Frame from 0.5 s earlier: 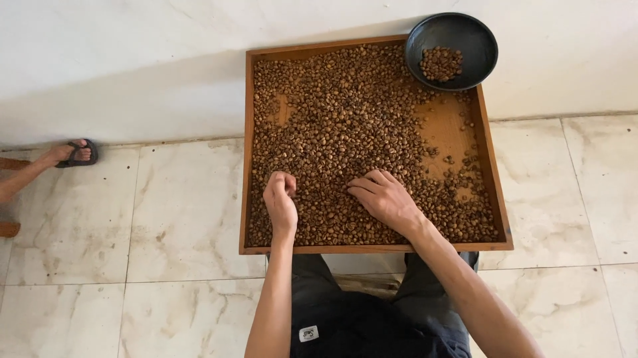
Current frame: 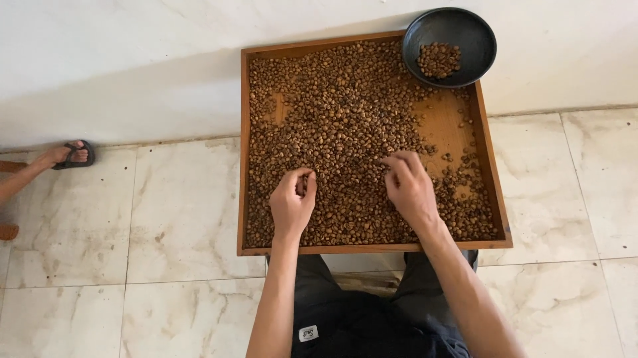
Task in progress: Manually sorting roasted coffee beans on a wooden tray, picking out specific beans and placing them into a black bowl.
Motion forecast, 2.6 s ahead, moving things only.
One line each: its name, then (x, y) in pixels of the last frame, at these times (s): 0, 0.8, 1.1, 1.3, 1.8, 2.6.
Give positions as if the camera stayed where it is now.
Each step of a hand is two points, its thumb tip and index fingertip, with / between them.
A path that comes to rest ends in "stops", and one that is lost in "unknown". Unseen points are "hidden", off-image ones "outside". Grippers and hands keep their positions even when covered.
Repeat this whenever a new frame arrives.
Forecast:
small bunch of roasted coffee beans: (301, 185) (296, 184) (265, 184) (261, 180) hidden hidden
left hand: (310, 173)/(311, 174) (312, 167)/(311, 166) (255, 171)/(260, 169) (251, 178)/(254, 167) (292, 171)/(289, 153) (346, 178)/(341, 162)
right hand: (392, 170)/(384, 163) (403, 161)/(394, 156) (392, 162)/(387, 158) (381, 166)/(378, 161) (372, 177)/(377, 174) (386, 195)/(398, 208)

